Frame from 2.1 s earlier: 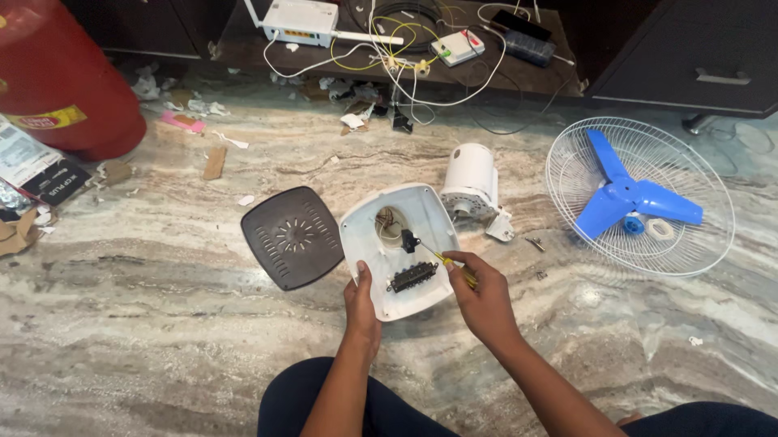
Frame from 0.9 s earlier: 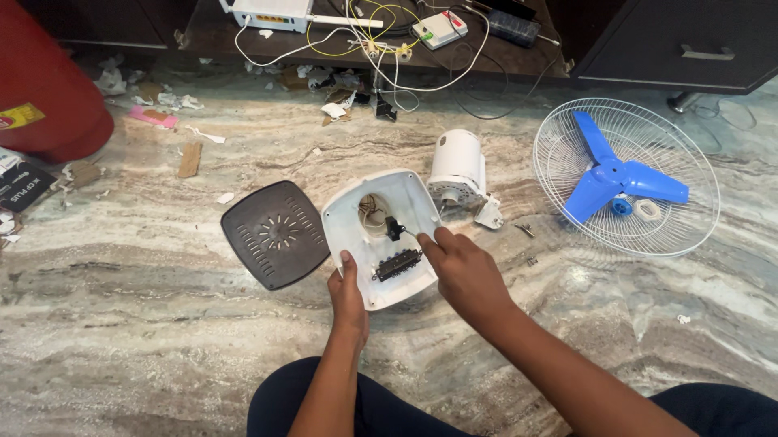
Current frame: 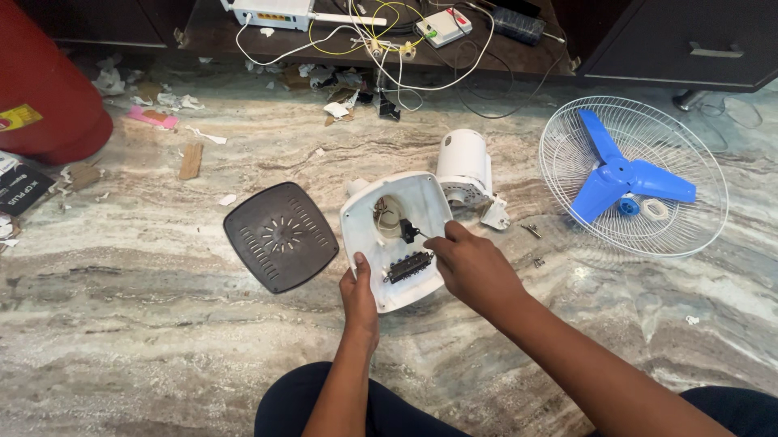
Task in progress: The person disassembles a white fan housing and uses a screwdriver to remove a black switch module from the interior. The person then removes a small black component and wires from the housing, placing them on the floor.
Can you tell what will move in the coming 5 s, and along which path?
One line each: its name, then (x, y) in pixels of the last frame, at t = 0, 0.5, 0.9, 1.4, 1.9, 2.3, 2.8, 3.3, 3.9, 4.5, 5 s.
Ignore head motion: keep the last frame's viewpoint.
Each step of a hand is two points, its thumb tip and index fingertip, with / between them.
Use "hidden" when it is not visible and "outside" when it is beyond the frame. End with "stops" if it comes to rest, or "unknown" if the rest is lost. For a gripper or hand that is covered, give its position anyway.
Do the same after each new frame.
yellow-handled screwdriver: (434, 243) (442, 243) (438, 237) (442, 241) (440, 251) (453, 238) (437, 239) (433, 240) (520, 244) (566, 253) (576, 241)
right hand: (438, 258)/(429, 246) (440, 247)/(434, 235) (438, 238)/(448, 246) (440, 242)/(446, 245) (439, 260)/(440, 253) (430, 247)/(434, 232) (420, 239)/(429, 232) (425, 240)/(427, 234) (497, 239)/(500, 233) (548, 260)/(553, 257) (555, 236)/(555, 231)

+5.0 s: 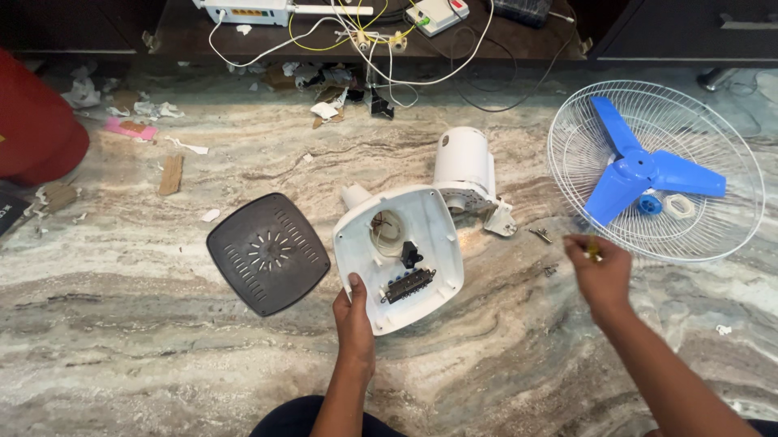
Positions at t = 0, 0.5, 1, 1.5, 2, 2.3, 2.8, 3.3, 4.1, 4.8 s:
white plastic fan base housing: (399, 259) (395, 255) (395, 244) (353, 190) (367, 188) (366, 188) (368, 189) (363, 189) (364, 187) (367, 193)
yellow-handled screwdriver: (591, 248) (417, 261) (382, 223) (413, 198) (392, 262) (388, 257) (385, 259) (381, 263) (378, 257) (376, 260)
left hand: (353, 275)/(373, 276) (352, 274)/(373, 271) (359, 264)/(377, 263) (331, 221)/(335, 208) (328, 220)/(351, 212) (323, 220)/(349, 213) (326, 221)/(351, 215) (321, 222)/(349, 213) (320, 220)/(348, 216) (330, 222)/(359, 223)
right hand: (567, 243)/(566, 236) (403, 277)/(412, 238) (378, 232)/(371, 187) (423, 210)/(416, 197) (384, 266)/(385, 252) (384, 258)/(382, 253) (387, 260)/(382, 263) (386, 265)/(380, 267) (383, 260)/(378, 261) (379, 260)/(376, 265)

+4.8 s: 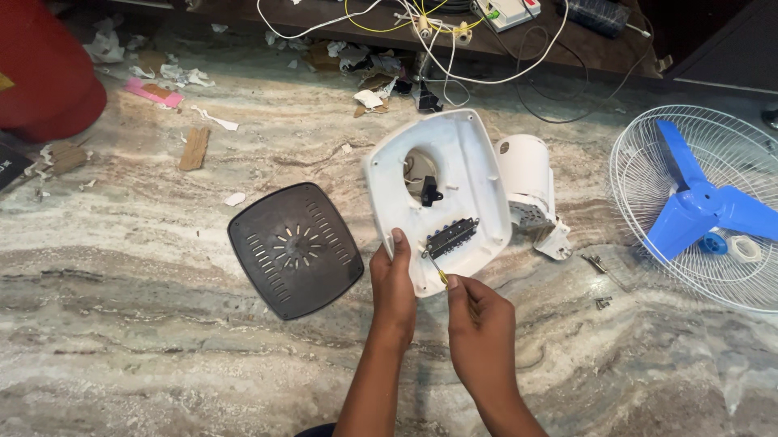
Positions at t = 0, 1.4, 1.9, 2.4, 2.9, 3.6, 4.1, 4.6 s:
white plastic fan base housing: (438, 202) (421, 198) (428, 201) (430, 202) (425, 199) stops
yellow-handled screwdriver: (444, 278) (435, 264) stops
left hand: (396, 230)/(420, 233) (372, 226)/(397, 223) (380, 225)/(405, 223) (383, 227)/(407, 226) (377, 223)/(403, 222) stops
right hand: (450, 279)/(440, 283) (448, 292)/(435, 256) (447, 277)/(441, 262) (438, 272)/(451, 281) (437, 277)/(442, 262) (435, 275)/(443, 270) (435, 272)/(444, 269) (441, 277)/(437, 256)

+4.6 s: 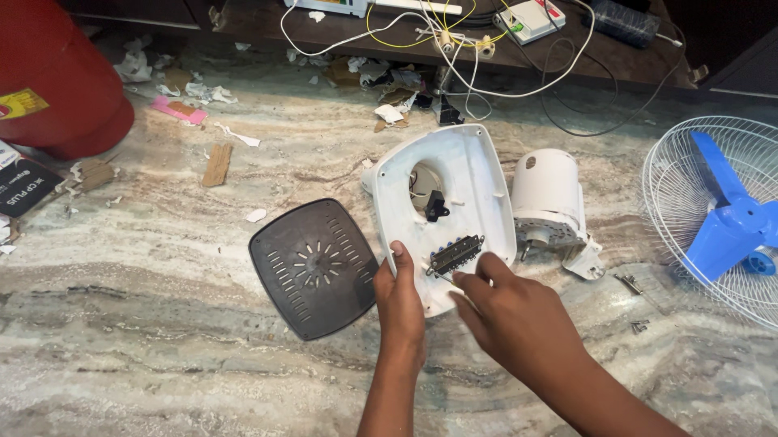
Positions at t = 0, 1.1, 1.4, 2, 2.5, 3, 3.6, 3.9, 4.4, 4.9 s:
white plastic fan base housing: (445, 218) (445, 220) (448, 221) (443, 218) (443, 218) (444, 220) (449, 223) (447, 227) (450, 233) (438, 242)
yellow-handled screwdriver: (459, 286) (463, 291) (459, 285) (469, 293) (483, 289) (455, 284) (637, 316) (722, 325) (721, 295) (682, 306)
left hand: (394, 244)/(422, 243) (397, 243)/(423, 243) (400, 241)/(427, 249) (391, 242)/(423, 239) (391, 244)/(419, 240) (393, 246)/(423, 243) (400, 244)/(420, 243) (402, 247)/(417, 246) (409, 252)/(418, 256) (411, 254)/(407, 255)
right hand: (464, 303)/(459, 280) (460, 302)/(463, 285) (460, 297)/(469, 293) (468, 302)/(463, 279) (452, 294)/(456, 273) (436, 282)/(436, 269) (605, 313)/(607, 301) (687, 333)/(684, 327) (692, 304)/(687, 298) (679, 319)/(676, 310)

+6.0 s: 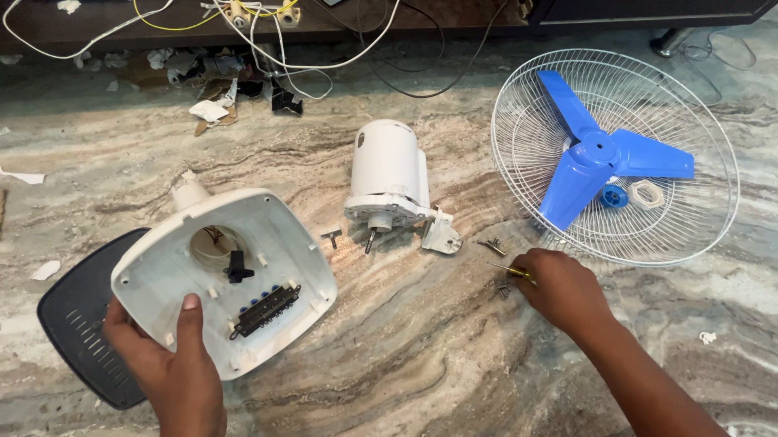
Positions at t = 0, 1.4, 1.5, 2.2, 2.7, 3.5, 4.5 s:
white plastic fan base housing: (225, 279) (221, 287) (221, 287) (221, 287) (221, 287) (221, 287) (286, 232)
yellow-handled screwdriver: (523, 274) (475, 285) (480, 280) (517, 280) (516, 276) (460, 294) (407, 298)
left hand: (193, 301)/(131, 290) (439, 333)/(433, 300) (433, 330)/(427, 301) (408, 310)/(402, 285) (405, 308)/(399, 281) (190, 332)/(80, 322) (279, 310)/(272, 297)
right hand: (513, 283)/(514, 274) (466, 296)/(471, 290) (472, 290)/(476, 282) (510, 307)/(507, 279) (503, 293)/(504, 275) (448, 308)/(441, 281) (404, 310)/(398, 284)

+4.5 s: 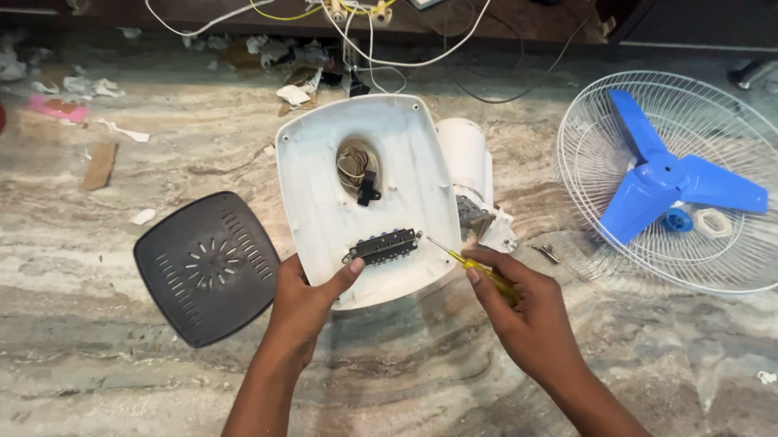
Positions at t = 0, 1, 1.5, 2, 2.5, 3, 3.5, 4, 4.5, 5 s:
white plastic fan base housing: (368, 200) (378, 202) (379, 207) (395, 223) (393, 222) (393, 222) (405, 232) stops
yellow-handled screwdriver: (475, 267) (471, 275) (469, 276) (461, 282) (458, 278) (467, 285) (462, 290) (461, 288) (457, 290) (450, 285)
left hand: (359, 265)/(349, 256) (365, 271)/(354, 261) (365, 270)/(354, 260) (371, 286)/(361, 268) (370, 284)/(359, 272) (369, 283)/(358, 269) (374, 285)/(365, 261) (371, 284)/(360, 258) (370, 286)/(361, 253) (373, 289)/(362, 251)
right hand: (473, 277)/(468, 255) (467, 287)/(462, 263) (466, 285)/(462, 262) (463, 290)/(456, 271) (463, 291)/(458, 269) (459, 287)/(465, 274) (459, 302)/(453, 276) (458, 296)/(455, 279) (456, 300)/(446, 276) (454, 304)/(445, 281)

